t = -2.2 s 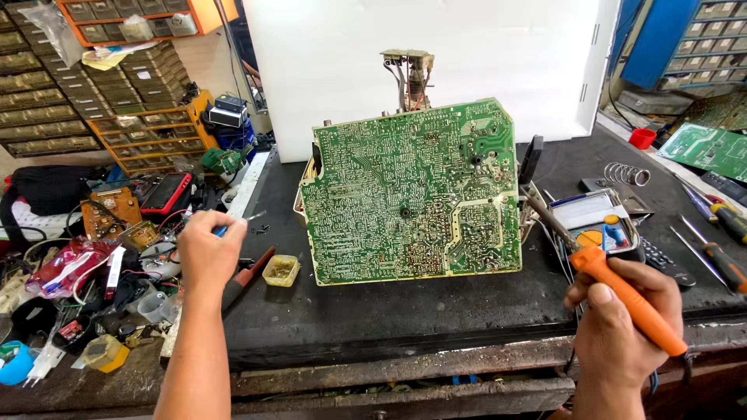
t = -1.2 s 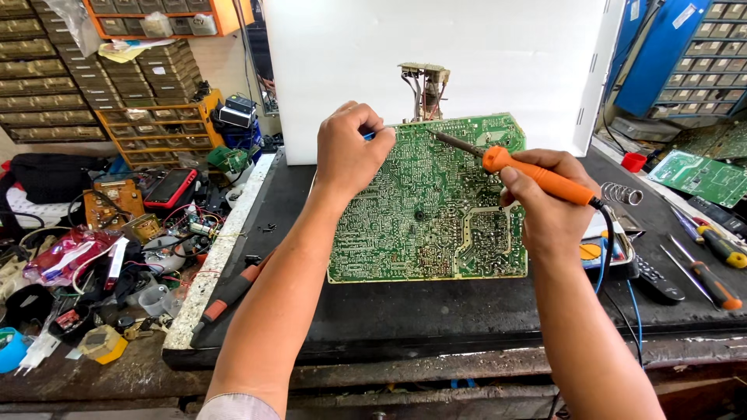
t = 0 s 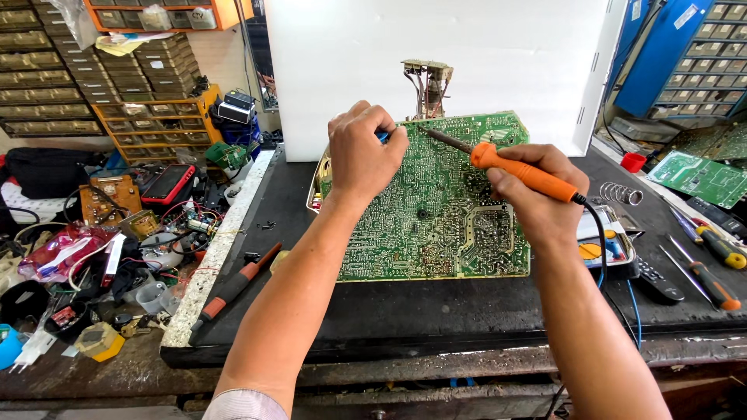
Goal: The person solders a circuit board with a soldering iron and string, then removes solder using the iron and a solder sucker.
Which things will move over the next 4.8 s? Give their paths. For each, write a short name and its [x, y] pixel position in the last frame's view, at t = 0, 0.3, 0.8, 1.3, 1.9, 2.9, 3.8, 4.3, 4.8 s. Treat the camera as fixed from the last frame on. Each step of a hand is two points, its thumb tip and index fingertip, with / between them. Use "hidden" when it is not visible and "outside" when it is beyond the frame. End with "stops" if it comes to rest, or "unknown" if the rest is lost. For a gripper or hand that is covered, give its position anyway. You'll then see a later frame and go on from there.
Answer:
orange soldering iron: [495, 161] [494, 162] [493, 161] [492, 161] [494, 161] [501, 165] [483, 175] [478, 174] [474, 178]
blue spool of solder wire: [382, 136] [383, 137] [383, 139] [385, 139] [378, 140] [376, 140] [369, 145] stops
right hand: [493, 170]/[508, 153] [490, 174]/[507, 154] [489, 175]/[505, 153] [484, 175]/[500, 153] [488, 173]/[505, 150] [491, 177]/[509, 155] [481, 183]/[496, 167] [473, 181]/[488, 167] [469, 184]/[482, 167]

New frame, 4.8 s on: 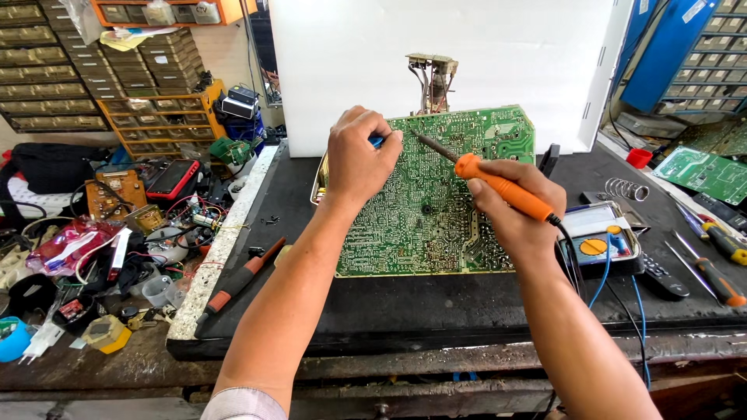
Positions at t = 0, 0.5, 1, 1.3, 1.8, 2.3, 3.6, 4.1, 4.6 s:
orange soldering iron: [479, 173] [473, 175] [473, 174] [470, 175] [458, 187] [458, 186] [560, 176] [546, 172] [538, 165]
blue spool of solder wire: [376, 141] [373, 140] [372, 141] [374, 140] [378, 139] [376, 137] [378, 135] [418, 138] [423, 140]
left hand: [396, 134]/[385, 145] [394, 132]/[385, 145] [394, 132]/[383, 142] [396, 134]/[385, 143] [399, 133]/[388, 144] [397, 131]/[386, 143] [388, 124]/[382, 131] [434, 133]/[427, 137] [435, 133]/[432, 141]
right hand: [474, 179]/[487, 162] [469, 179]/[481, 162] [470, 178]/[484, 161] [462, 181]/[475, 162] [448, 198]/[463, 176] [450, 197]/[466, 178] [562, 184]/[574, 175] [545, 180]/[557, 170] [541, 173]/[551, 158]

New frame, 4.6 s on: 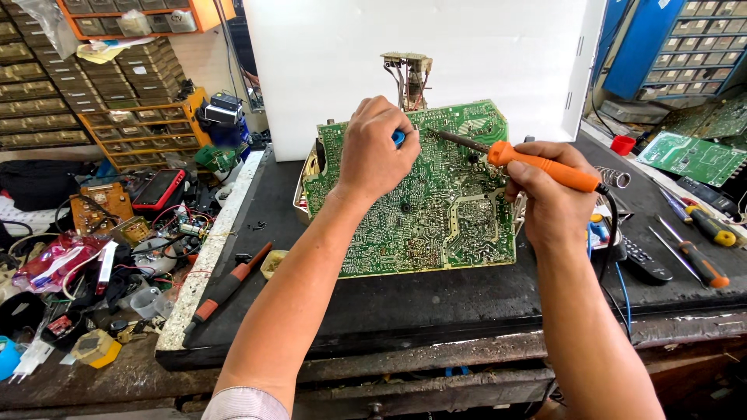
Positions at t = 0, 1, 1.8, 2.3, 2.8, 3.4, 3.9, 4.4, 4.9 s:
blue spool of solder wire: [398, 138] [401, 140] [387, 134] [378, 140] [406, 132] stops
left hand: [409, 130]/[406, 139] [414, 131]/[407, 139] [400, 123]/[394, 135] [387, 129]/[383, 138] [413, 126]/[412, 132] [413, 128]/[411, 136] stops
right hand: [514, 165]/[524, 150] [513, 158]/[521, 140] [492, 171]/[503, 150] [500, 171]/[516, 150] [521, 164]/[536, 154] [510, 168]/[525, 155] [509, 166]/[526, 153] [505, 168]/[524, 148] [494, 173]/[512, 151]

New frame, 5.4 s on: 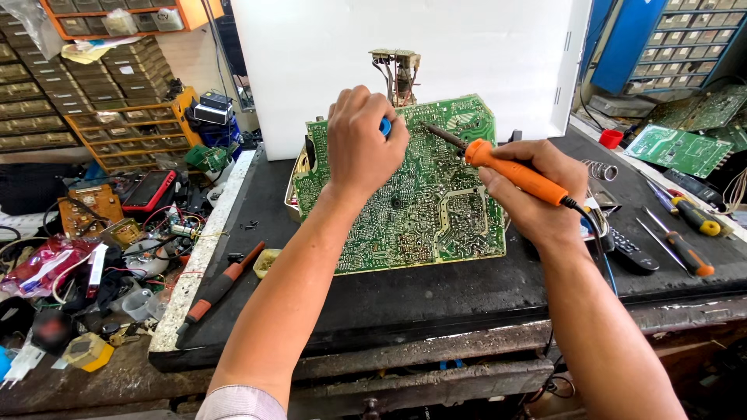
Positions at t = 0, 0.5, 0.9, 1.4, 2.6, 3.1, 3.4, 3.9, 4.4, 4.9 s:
orange soldering iron: [489, 159] [516, 161] [510, 166] [505, 165] [493, 164] [562, 155] [552, 154] [544, 158] [536, 168] [535, 169]
blue spool of solder wire: [385, 127] [363, 132] [396, 126] [406, 129] [407, 127] [430, 118] [450, 114] [454, 115] stops
left hand: [395, 121]/[390, 130] [375, 122]/[370, 128] [403, 117]/[400, 124] [412, 126]/[408, 129] [410, 124]/[410, 128] [434, 113]/[429, 118] [450, 109]/[449, 116] [455, 110]/[453, 115] stops
right hand: [484, 168]/[498, 149] [505, 170]/[527, 151] [509, 174]/[523, 157] [504, 172]/[516, 157] [484, 171]/[498, 151] [569, 159]/[577, 151] [558, 160]/[565, 147] [547, 165]/[556, 151] [533, 176]/[546, 163] [532, 176]/[546, 163]

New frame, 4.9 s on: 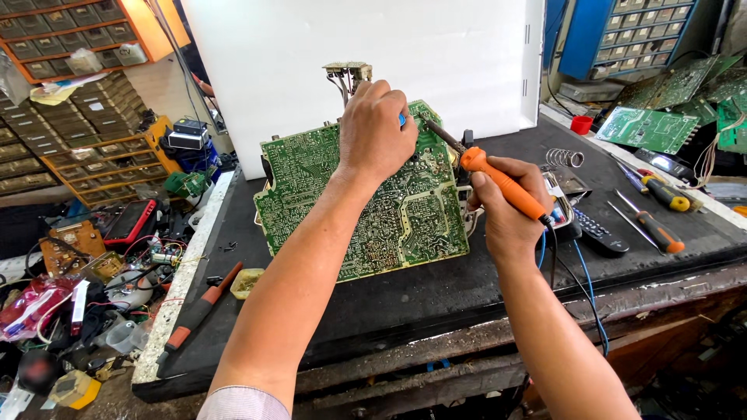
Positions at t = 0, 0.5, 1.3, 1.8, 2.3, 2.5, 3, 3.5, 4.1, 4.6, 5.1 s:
orange soldering iron: [481, 167] [485, 168] [538, 305] [547, 331] [526, 308] [522, 303] [526, 305] stops
blue spool of solder wire: [402, 119] [393, 120] [317, 319] [307, 322] stops
left hand: [403, 115]/[402, 120] [396, 114]/[394, 121] [332, 310]/[323, 317] [359, 314]/[356, 311] [431, 259]/[432, 251] [439, 260]/[433, 250] [444, 259]/[432, 251] [444, 261]/[439, 248] [430, 264]/[418, 253] [438, 266]/[420, 253] [444, 259]/[420, 255]
right hand: [478, 174]/[492, 160] [482, 176]/[496, 163] [544, 318]/[553, 305] [553, 348]/[561, 332] [531, 322]/[542, 309] [526, 316]/[538, 302] [531, 318]/[541, 301] [528, 317]/[539, 301] [525, 322]/[537, 307] stops

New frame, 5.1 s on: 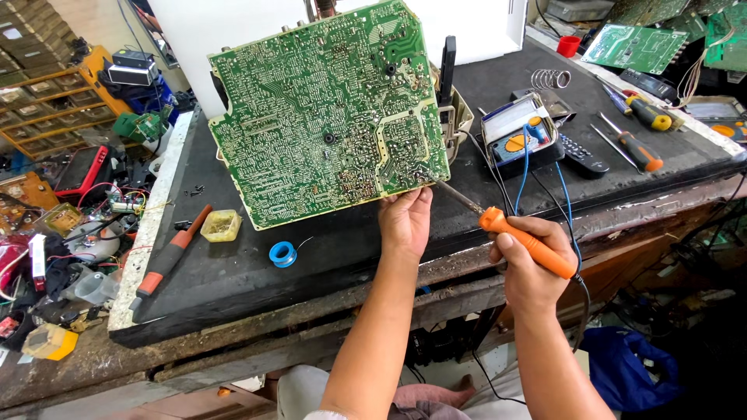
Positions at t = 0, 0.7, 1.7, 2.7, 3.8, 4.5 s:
orange soldering iron: [501, 225] [509, 224] [492, 221] [485, 221] stops
red and black solder sucker: [168, 258] [168, 258] [168, 258] [168, 258] [172, 247] [153, 267]
left hand: [421, 186]/[396, 183] [424, 197]/[400, 183] [416, 185]/[402, 174] [416, 184]/[396, 178] [168, 241]/[151, 234] [168, 262]/[155, 255]
right hand: [503, 238]/[515, 223] [510, 240]/[522, 225] [493, 232]/[507, 217] [479, 233]/[489, 217] [476, 235]/[493, 220] [475, 239]/[491, 218]

